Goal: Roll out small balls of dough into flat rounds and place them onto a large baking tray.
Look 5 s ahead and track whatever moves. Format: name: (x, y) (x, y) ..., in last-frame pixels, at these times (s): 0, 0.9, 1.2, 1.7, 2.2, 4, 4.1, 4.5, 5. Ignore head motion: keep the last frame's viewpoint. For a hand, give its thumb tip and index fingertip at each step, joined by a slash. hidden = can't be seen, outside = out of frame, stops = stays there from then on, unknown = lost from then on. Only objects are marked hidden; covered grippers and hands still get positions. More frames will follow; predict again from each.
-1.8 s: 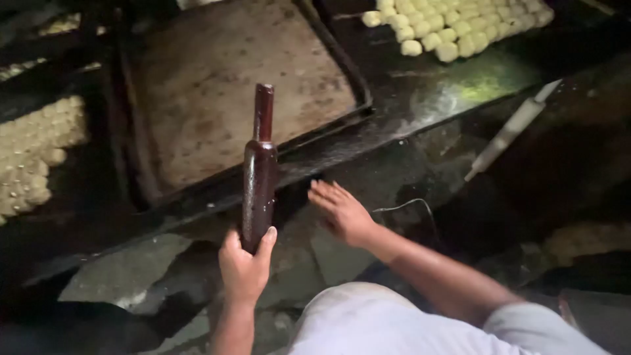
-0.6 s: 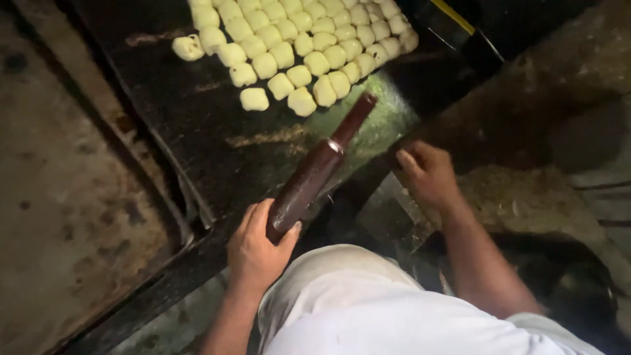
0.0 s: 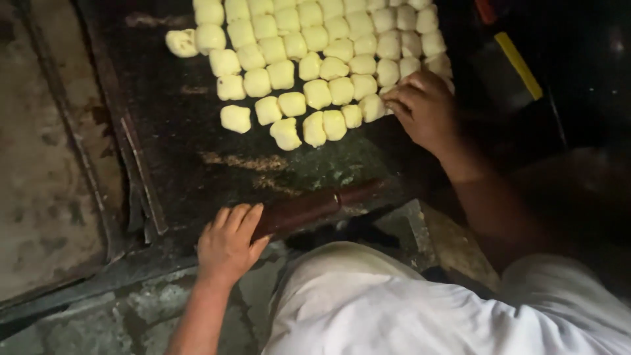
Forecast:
dark wooden rolling pin: (288, 215) (279, 187) (279, 190) (264, 198) (269, 188) (181, 185) (200, 182) (231, 182) (314, 144)
pale dough piece: (415, 54) (415, 54) (415, 56) (402, 49) (402, 75) (331, 121) (329, 129) (320, 164) (320, 164)
left hand: (265, 241)/(258, 205) (268, 213)/(251, 184) (264, 214)/(245, 187) (253, 221)/(233, 195) (258, 214)/(237, 188) (182, 209)/(158, 190) (200, 208)/(165, 191) (225, 212)/(194, 191) (287, 155)/(265, 129)
right hand: (388, 104)/(388, 96) (453, 175)/(457, 168) (399, 82)/(398, 75) (394, 57)/(393, 58) (419, 162)/(428, 145) (346, 114)/(335, 83) (312, 166)/(305, 140) (345, 158)/(337, 125) (397, 99)/(399, 92)

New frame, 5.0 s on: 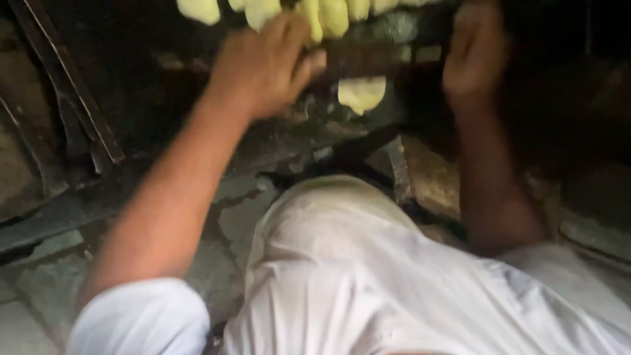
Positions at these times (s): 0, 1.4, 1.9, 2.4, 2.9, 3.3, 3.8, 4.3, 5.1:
dark wooden rolling pin: (350, 61) (280, 104) (278, 112) (241, 90) (235, 94) (321, 75) (301, 138) (276, 110) (266, 112)
pale dough piece: (362, 92) (9, 129) (41, 151) stops
pale dough piece: hidden hidden hidden (331, 45) (321, 97) (322, 110) (338, 79) outside outside
left hand: (321, 64)/(298, 27) (272, 121)/(263, 80) (265, 136)/(251, 92) (248, 122)/(214, 89) (235, 126)/(200, 95) (290, 85)/(269, 54) (278, 153)/(275, 117) (265, 130)/(246, 94) (258, 125)/(235, 98)
right hand: (458, 27)/(461, 20) (9, 69)/(9, 71) outside (341, 59)/(336, 6) (347, 130)/(341, 102) (421, 42)/(418, 41) (356, 62)/(365, 55) (12, 12)/outside (51, 44)/(22, 54)

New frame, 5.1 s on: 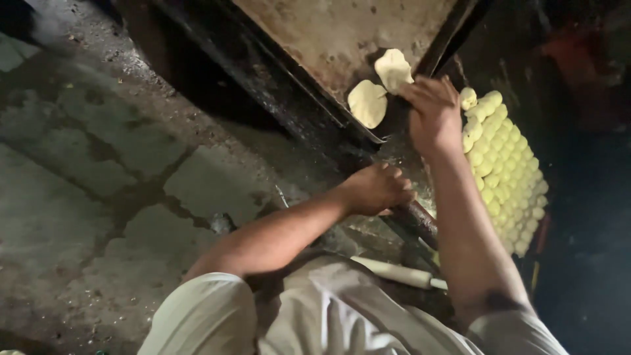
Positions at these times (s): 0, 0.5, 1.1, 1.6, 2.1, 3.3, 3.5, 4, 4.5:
dark wooden rolling pin: (414, 217) (409, 218) (410, 218) (406, 215) (404, 217) (408, 193) (409, 192) (415, 244) (406, 245)
pale dough piece: (393, 70) (382, 75) (388, 76) (382, 76) (384, 91) stops
pale dough piece: hidden hidden hidden hidden hidden (474, 254) (437, 248) (456, 244) (456, 244)
left hand: (390, 212)/(409, 195) (386, 220)/(406, 199) (386, 218)/(407, 195) (387, 216)/(406, 195) (382, 216)/(404, 194) (387, 200)/(399, 174) (384, 198)/(397, 173) (402, 238)/(420, 217) (395, 243)/(419, 226)
right hand: (416, 103)/(401, 85) (399, 75)/(405, 73) (401, 65)/(411, 41) (397, 67)/(405, 40) (405, 56)/(412, 34) (459, 245)/(476, 253) (416, 247)/(452, 247) (455, 280)/(453, 277) (434, 270)/(433, 264)

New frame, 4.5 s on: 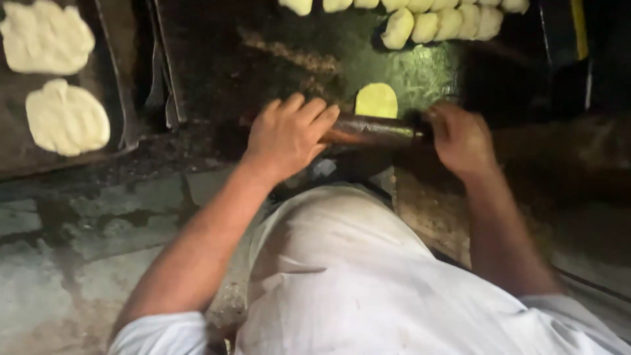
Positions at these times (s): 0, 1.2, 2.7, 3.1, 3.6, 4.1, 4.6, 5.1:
dark wooden rolling pin: (357, 130) (317, 149) (378, 93) (347, 144) (323, 123) (307, 139) (324, 138) (310, 84)
pale dough piece: hidden hidden (384, 123) (388, 104) outside outside hidden hidden
left hand: (323, 151)/(331, 109) (287, 151)/(293, 129) (357, 97)/(341, 66) (312, 141)/(329, 112) (291, 128)/(297, 101) (288, 145)/(281, 113) (296, 145)/(300, 111) (301, 112)/(280, 77)
right hand: (434, 116)/(431, 108) outside (467, 83)/(463, 83) (408, 99)/(407, 85) outside outside outside (442, 97)/(445, 71)

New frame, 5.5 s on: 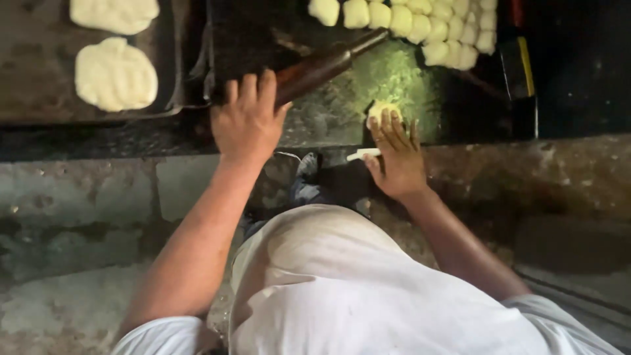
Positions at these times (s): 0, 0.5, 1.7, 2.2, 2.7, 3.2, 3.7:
dark wooden rolling pin: (301, 78) (363, 102) (329, 126) (314, 126) (328, 119) (327, 101) (319, 90)
pale dough piece: (384, 114) (374, 128) hidden hidden hidden hidden hidden
pale dough piece: hidden hidden hidden hidden hidden (459, 39) (389, 123)
left hand: (288, 109)/(269, 71) (347, 97)/(329, 75) (301, 133)/(299, 102) (295, 143)/(287, 104) (307, 139)/(312, 107) (309, 129)/(301, 89) (309, 116)/(291, 80)
right hand: (379, 145)/(387, 110) (444, 86)/(440, 82) unknown

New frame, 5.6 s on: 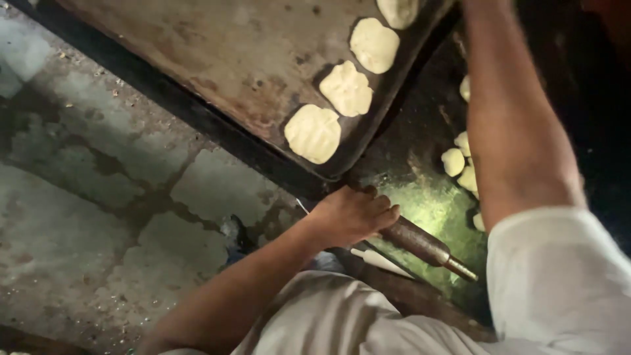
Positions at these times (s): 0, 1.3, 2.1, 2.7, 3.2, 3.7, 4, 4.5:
dark wooden rolling pin: (406, 237) (409, 214) (410, 262) (407, 255) (392, 260) (403, 258) (409, 251) (412, 206)
pale dough piece: hidden (432, 270) (447, 263) (449, 263) (292, 124) stops
pale dough piece: (453, 162) (453, 162) (453, 162) (453, 162) (453, 162) (453, 162) (477, 189) (422, 244)
left hand: (376, 235)/(397, 208) (386, 224)/(396, 197) (396, 264)/(421, 242) (381, 249)/(403, 233) (388, 251)/(405, 228) (377, 260)/(404, 239) (382, 250)/(404, 225) (386, 216)/(400, 190)
right hand: outside (409, 292)/(433, 262) (461, 291)/(462, 283) (465, 262)/(466, 253) (351, 169)/(333, 160) (431, 216)/(435, 198) (472, 199)/(479, 183) (408, 270)/(428, 241)

